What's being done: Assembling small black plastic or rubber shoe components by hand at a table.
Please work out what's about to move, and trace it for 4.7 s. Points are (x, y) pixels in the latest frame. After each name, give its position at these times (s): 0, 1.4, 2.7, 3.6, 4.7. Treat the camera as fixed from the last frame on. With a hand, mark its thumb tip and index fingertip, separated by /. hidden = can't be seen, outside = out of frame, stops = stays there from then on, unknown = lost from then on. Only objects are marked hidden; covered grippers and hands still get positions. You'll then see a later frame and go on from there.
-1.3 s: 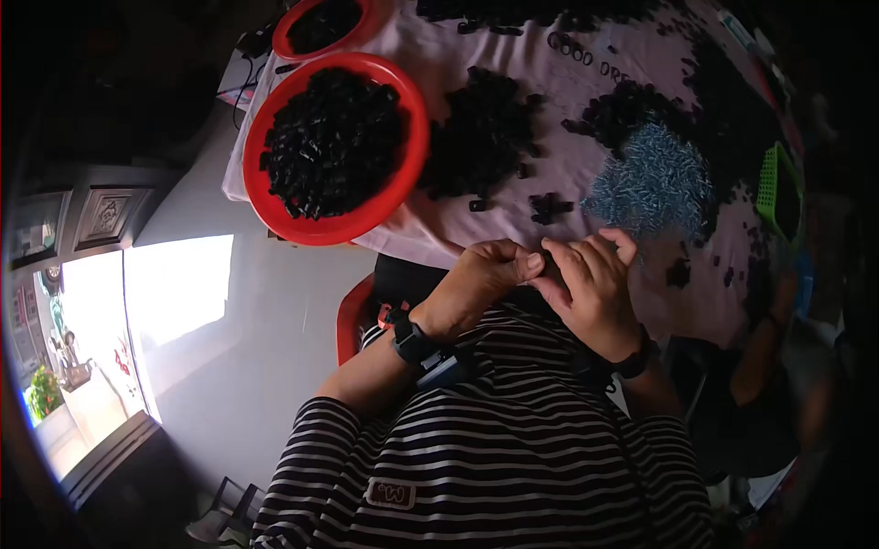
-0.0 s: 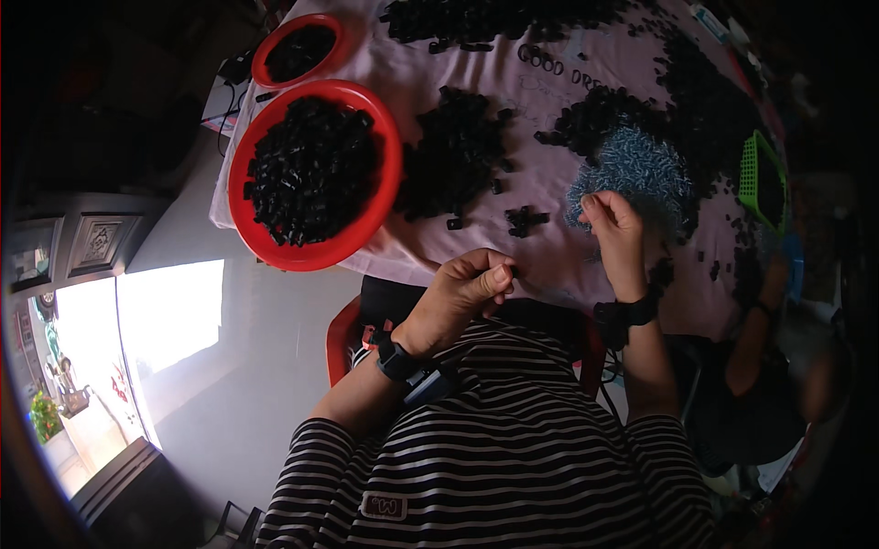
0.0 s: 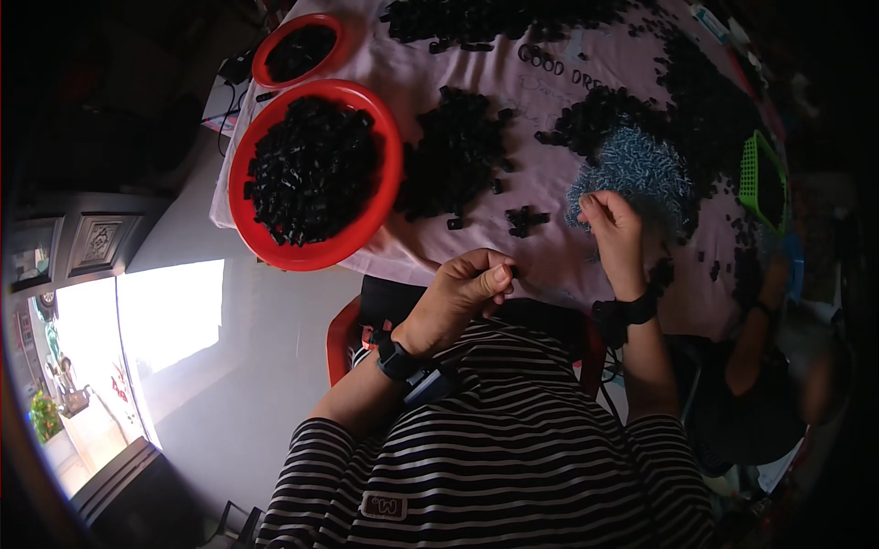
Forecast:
left hand: (504, 269)/(516, 266) (497, 263)/(519, 276) (396, 198)/(389, 176) (481, 176)/(485, 131) (471, 161)/(476, 149)
right hand: (583, 200)/(577, 197) (586, 221)/(586, 217) (567, 228)/(563, 213) (559, 237)/(553, 222) (553, 239)/(550, 227)

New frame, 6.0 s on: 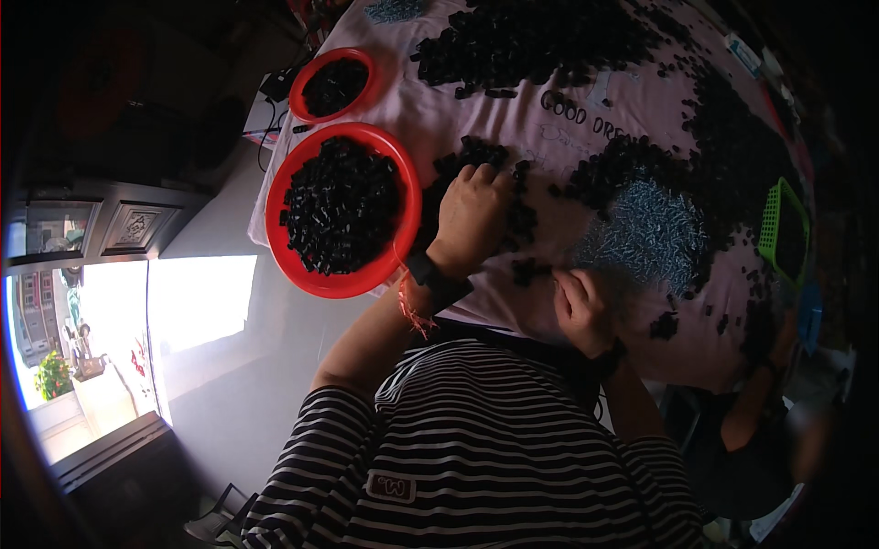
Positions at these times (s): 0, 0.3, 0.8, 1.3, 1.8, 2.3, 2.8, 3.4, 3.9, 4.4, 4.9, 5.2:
left hand: (499, 201)/(509, 188) (505, 200)/(515, 188) (507, 193)/(510, 184) (494, 206)/(496, 196) (519, 235)/(524, 219) (490, 213)/(497, 194) (531, 233)/(536, 219) (534, 231)/(541, 212) (510, 225)/(519, 213) (514, 221)/(516, 212) (508, 218)/(508, 211) (509, 216)/(519, 203)

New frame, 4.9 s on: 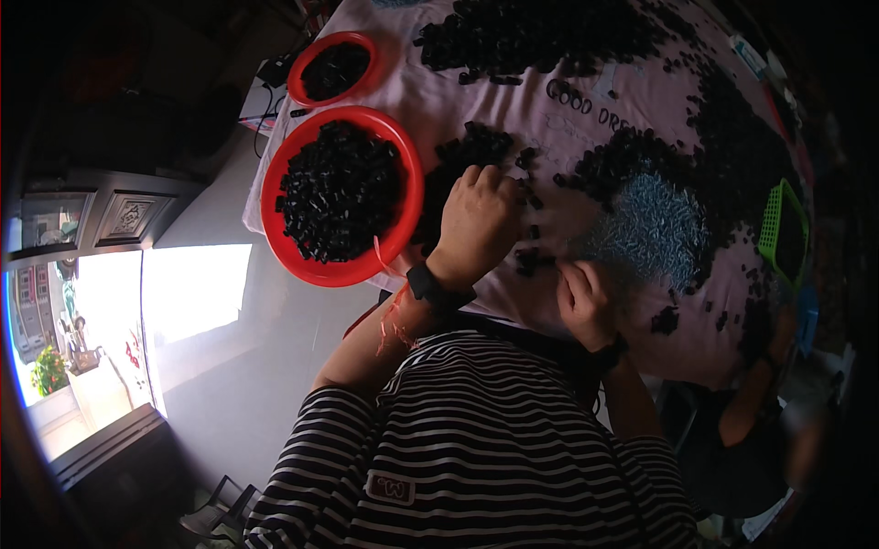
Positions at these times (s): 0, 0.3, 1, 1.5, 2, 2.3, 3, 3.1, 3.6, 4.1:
left hand: (511, 207)/(511, 200) (512, 205)/(523, 191) (529, 234)/(540, 224) (490, 202)/(493, 192) (519, 209)/(528, 198) (510, 213)/(509, 203) (529, 212)/(536, 205) (531, 209)/(538, 200) (514, 221)/(527, 205) (511, 228)/(514, 221)
right hand: (564, 276)/(560, 263) (564, 276)/(560, 262) (565, 277)/(561, 262) (565, 276)/(561, 262) (565, 276)/(561, 264) (563, 276)/(561, 264) (563, 276)/(561, 263) (564, 276)/(562, 263) (565, 277)/(563, 264) (581, 269)/(578, 252)

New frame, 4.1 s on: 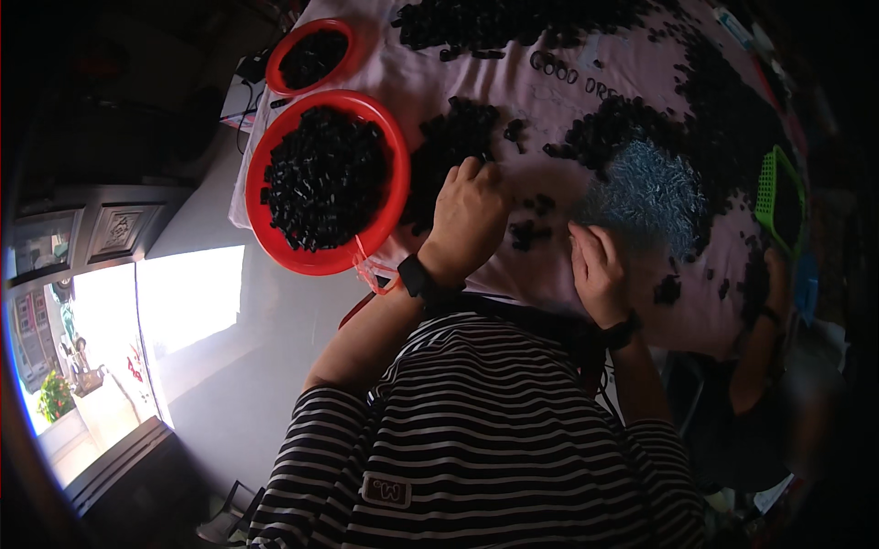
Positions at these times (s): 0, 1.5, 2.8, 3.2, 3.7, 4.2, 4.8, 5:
small black plastic component: hidden hidden hidden (514, 295) (517, 280) stops
left hand: (502, 203)/(505, 196) (511, 214)/(508, 201) (507, 317)/(511, 302) (510, 306)/(513, 288) (518, 289)/(525, 272) stops
right hand: (578, 240)/(574, 223) (595, 249)/(594, 236) (607, 259)/(606, 247) (595, 255)/(595, 243) (547, 271)/(546, 257) (531, 282)/(528, 268) (531, 275)/(523, 265) (533, 275)/(524, 266)

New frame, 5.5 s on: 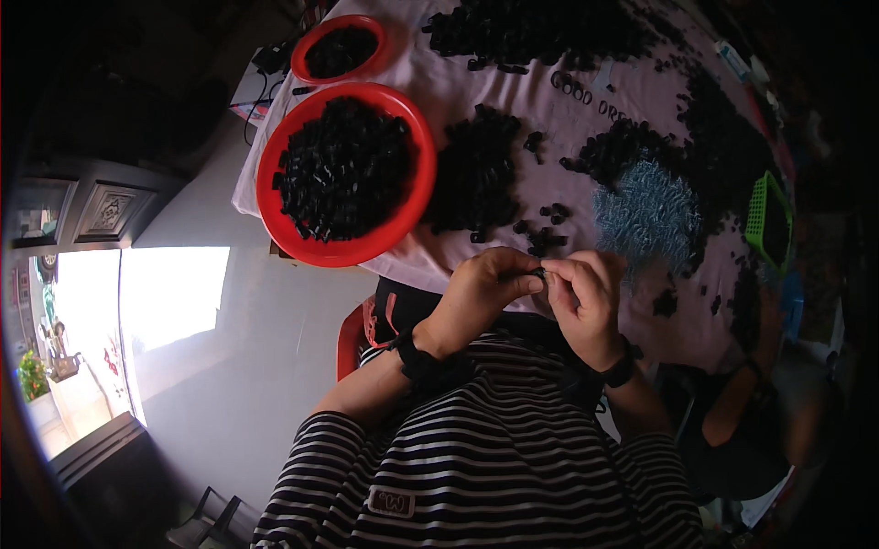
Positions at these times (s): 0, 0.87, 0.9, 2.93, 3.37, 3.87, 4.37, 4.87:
small black plastic component: hidden hidden hidden (524, 274) (525, 292) (522, 279) (536, 278) (536, 275)
left hand: (538, 287)/(531, 267) (538, 282)/(536, 266) (538, 282)/(535, 265) (525, 286)/(523, 273) (524, 303)/(527, 289) (520, 289)/(527, 278) (532, 287)/(536, 273) (531, 287)/(534, 274)
right hand: (552, 276)/(549, 264) (548, 268)/(550, 262) (547, 269)/(550, 262) (588, 163)/(585, 142) (566, 214)/(564, 203) (572, 223)/(571, 214) (548, 270)/(547, 255) (545, 268)/(542, 255)

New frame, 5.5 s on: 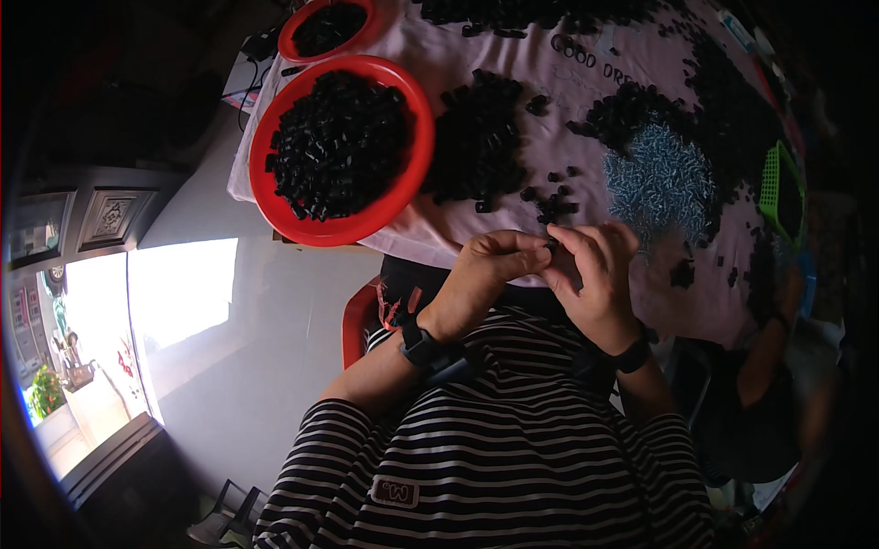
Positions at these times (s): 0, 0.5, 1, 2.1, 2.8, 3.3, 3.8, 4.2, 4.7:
small black plastic component: (552, 248) (551, 249) (548, 259) (546, 276) (550, 268) hidden hidden hidden hidden
left hand: (540, 255)/(546, 247) (543, 250)/(550, 248) (543, 252)/(547, 262) (543, 266)/(544, 281) (544, 256)/(554, 272) (541, 256)/(548, 260) (517, 228)/(528, 232) (525, 203)/(526, 189) (524, 207)/(524, 191)
right hand: (548, 271)/(554, 228) (550, 265)/(554, 230) (551, 273)/(554, 238) (542, 293)/(549, 262) (547, 285)/(553, 250) (578, 237)/(586, 197) (618, 195)/(617, 177) (596, 169)/(597, 157) (623, 200)/(619, 188)

